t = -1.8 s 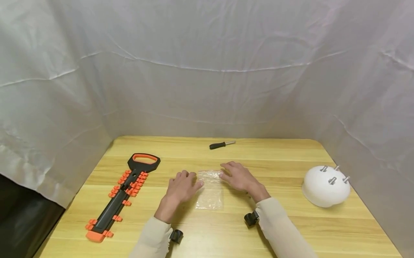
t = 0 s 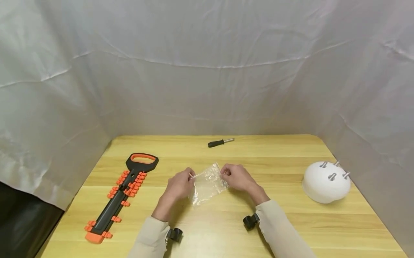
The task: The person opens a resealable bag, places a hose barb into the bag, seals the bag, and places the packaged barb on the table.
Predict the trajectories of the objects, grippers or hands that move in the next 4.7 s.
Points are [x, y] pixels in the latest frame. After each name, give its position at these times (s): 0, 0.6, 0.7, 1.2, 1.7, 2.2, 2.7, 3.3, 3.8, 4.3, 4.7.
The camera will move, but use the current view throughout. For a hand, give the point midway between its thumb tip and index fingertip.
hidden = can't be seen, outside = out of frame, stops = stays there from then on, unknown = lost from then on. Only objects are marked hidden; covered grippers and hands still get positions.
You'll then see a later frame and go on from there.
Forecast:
left hand: [197, 177] [199, 175] [200, 175] [204, 175] [217, 186] [221, 185] [220, 186] [220, 185] [218, 182] [212, 181] [213, 181]
right hand: [222, 175] [223, 181] [224, 185] [226, 188] [229, 176] [227, 175] [222, 181] stops

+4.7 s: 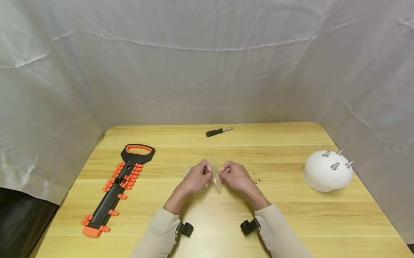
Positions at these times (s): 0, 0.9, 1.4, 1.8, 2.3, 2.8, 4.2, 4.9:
small dark metal hose barb: hidden hidden hidden hidden hidden hidden [246, 177] [235, 177]
left hand: [212, 173] [211, 173] [222, 172] stops
right hand: [222, 173] [224, 174] [226, 174] [226, 174] [228, 173] [241, 170] [247, 176] [236, 173]

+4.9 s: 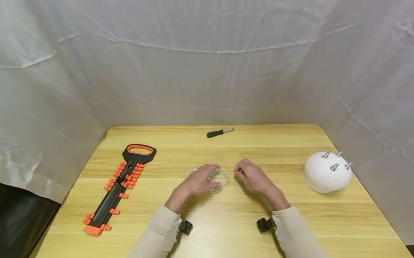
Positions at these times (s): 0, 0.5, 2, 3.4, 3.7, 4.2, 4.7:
small dark metal hose barb: hidden hidden hidden hidden [251, 177] [249, 177] [236, 177]
right hand: [236, 173] [226, 177] [243, 174] [253, 177] [251, 177] [250, 176] [237, 174]

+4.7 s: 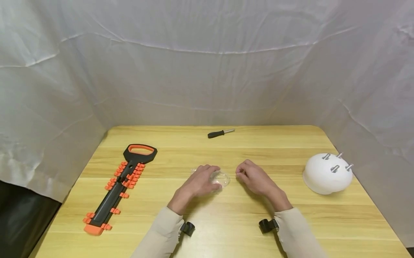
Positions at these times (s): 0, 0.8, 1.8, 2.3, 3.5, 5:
right hand: [237, 175] [224, 180] [242, 179] [247, 182] [244, 181] [233, 178]

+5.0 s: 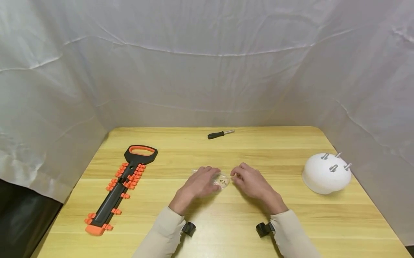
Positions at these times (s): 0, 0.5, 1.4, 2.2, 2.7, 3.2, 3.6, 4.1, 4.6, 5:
small dark metal hose barb: hidden hidden [248, 183] [243, 180] [230, 177] [224, 180] hidden hidden hidden hidden
right hand: [233, 178] [246, 176] [249, 183] [243, 179] [230, 177] [225, 180] [226, 179] [239, 174] [248, 176] [256, 178]

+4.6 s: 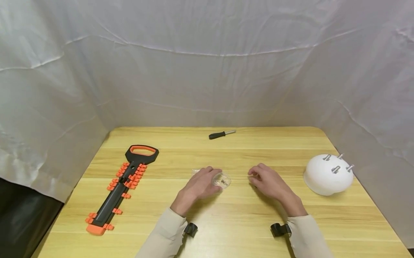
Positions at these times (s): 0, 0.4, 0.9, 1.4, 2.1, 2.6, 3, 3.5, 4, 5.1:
small dark metal hose barb: hidden hidden [260, 181] [261, 182] [245, 178] [232, 178] [225, 181] hidden hidden hidden
right hand: [249, 177] [257, 179] [262, 182] [262, 183] [246, 178] [233, 179] [227, 181] [229, 179] [239, 180] [258, 183]

